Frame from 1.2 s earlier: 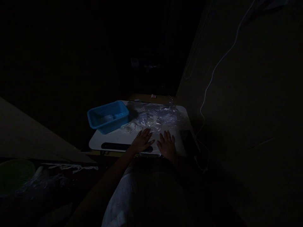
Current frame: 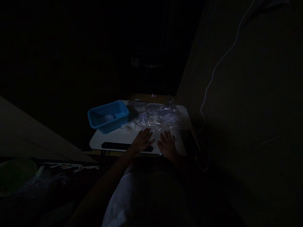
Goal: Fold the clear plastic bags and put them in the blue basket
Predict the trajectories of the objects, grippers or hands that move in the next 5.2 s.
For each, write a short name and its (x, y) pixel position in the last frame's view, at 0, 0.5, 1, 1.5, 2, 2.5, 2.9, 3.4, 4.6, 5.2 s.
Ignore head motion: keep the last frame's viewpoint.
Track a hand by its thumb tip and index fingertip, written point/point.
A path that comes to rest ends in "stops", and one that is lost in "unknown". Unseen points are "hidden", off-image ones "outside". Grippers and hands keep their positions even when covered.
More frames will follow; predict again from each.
right hand: (158, 141)/(161, 134) (156, 140)/(157, 133) (155, 137)/(155, 131) (156, 138)/(155, 133) stops

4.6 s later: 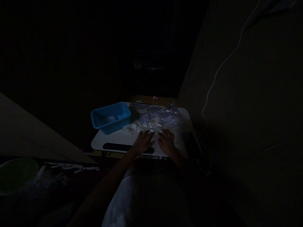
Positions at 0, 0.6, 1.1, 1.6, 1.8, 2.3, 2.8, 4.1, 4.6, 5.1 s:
left hand: (154, 143)/(155, 133) (153, 143)/(155, 134) (151, 143)/(153, 137) (143, 138)/(144, 137) (139, 138)/(140, 137) stops

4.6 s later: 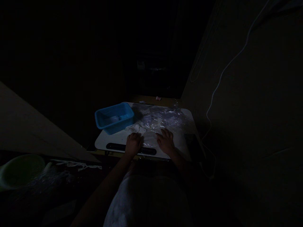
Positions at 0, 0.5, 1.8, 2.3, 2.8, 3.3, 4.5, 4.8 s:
left hand: (142, 139)/(143, 138) (141, 139)/(142, 137) (141, 138)/(142, 137) (141, 139)/(142, 137) (141, 139)/(142, 136) (144, 140)/(147, 136) (155, 142)/(156, 139) (150, 145)/(152, 141)

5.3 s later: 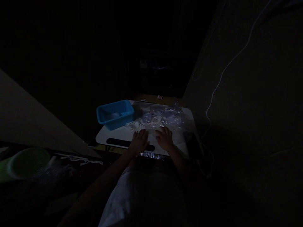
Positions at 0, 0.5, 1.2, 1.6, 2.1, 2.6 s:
left hand: (148, 142)/(148, 132) (149, 141)/(148, 135) (141, 139)/(147, 135) (136, 154)/(145, 143) (141, 147)/(147, 143) (141, 143)/(145, 135)
right hand: (157, 137)/(155, 131) (161, 135)/(158, 130) (168, 138)/(163, 135) (167, 160)/(161, 145) (164, 152)/(161, 145) (164, 146)/(160, 146)

